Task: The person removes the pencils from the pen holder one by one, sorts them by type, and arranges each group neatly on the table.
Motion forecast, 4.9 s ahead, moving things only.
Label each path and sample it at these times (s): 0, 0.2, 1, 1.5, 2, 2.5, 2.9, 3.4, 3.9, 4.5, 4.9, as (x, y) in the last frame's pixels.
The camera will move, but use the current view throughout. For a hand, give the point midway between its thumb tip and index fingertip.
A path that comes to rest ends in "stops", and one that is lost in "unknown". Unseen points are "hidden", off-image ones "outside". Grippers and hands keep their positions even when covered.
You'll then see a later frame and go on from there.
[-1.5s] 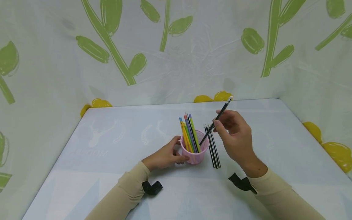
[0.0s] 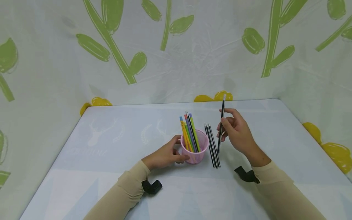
black striped pencil: (221, 125) (220, 127) (218, 136) (218, 141) (219, 144) (219, 144) stops
right hand: (220, 115) (217, 117) (216, 126) (215, 130) (215, 134) (214, 136) (214, 137) (213, 137) (212, 137) (212, 137) (211, 133)

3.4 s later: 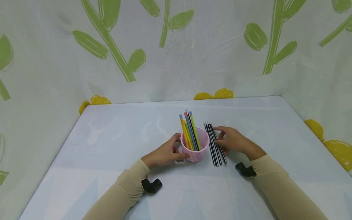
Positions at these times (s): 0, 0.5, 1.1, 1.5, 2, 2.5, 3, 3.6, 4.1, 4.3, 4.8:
black striped pencil: (193, 130) (193, 130) (193, 130) (193, 130) (193, 130) (193, 130) (193, 130) (193, 130) (194, 127) (196, 124) (198, 109)
right hand: (213, 135) (213, 136) (213, 135) (211, 131) (203, 124) (193, 125) (189, 127) (190, 128) (192, 123) (194, 120) (197, 108)

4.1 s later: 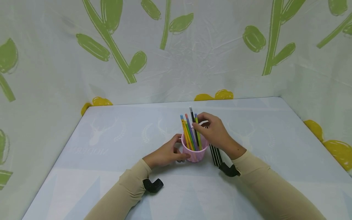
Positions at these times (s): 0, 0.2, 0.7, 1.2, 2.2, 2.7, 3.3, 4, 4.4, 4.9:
black striped pencil: (195, 127) (196, 124) (198, 109) (213, 109) (219, 126) (220, 131) (220, 134) (219, 138) (219, 140) (220, 143)
right hand: (192, 123) (194, 121) (197, 108) (212, 105) (218, 118) (218, 119) (216, 122) (215, 129) (215, 133) (215, 135)

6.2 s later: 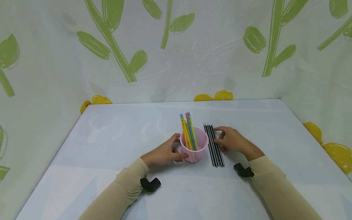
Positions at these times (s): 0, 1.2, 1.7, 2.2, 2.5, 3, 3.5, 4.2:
lime green pencil with purple cap: (193, 131) (193, 131) (193, 131) (193, 131) (194, 130) (194, 130) (199, 127) (205, 120)
right hand: (213, 135) (192, 129) (190, 131) (191, 130) (191, 129) (193, 130) (197, 125) (205, 115)

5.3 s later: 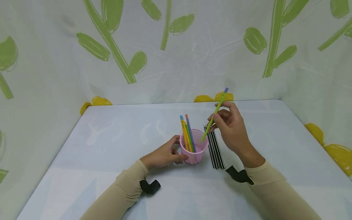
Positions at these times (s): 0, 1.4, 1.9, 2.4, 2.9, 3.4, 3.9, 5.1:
lime green pencil with purple cap: (215, 115) (227, 126) (227, 132) (228, 138) (230, 142) (230, 144) (230, 145) (225, 132)
right hand: (214, 110) (225, 119) (224, 124) (225, 128) (226, 132) (225, 134) (225, 136) (195, 126)

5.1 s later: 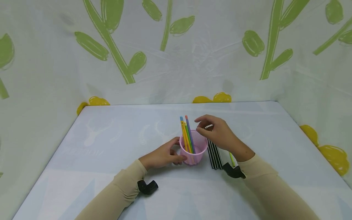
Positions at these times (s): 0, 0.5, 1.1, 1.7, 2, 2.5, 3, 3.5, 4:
purple pencil with red cap: (190, 134) (190, 134) (190, 134) (192, 133) (194, 131) (194, 130) (200, 123) (223, 114) (229, 123)
right hand: (195, 127) (188, 130) (187, 133) (189, 131) (190, 128) (191, 125) (198, 117) (223, 107) (228, 114)

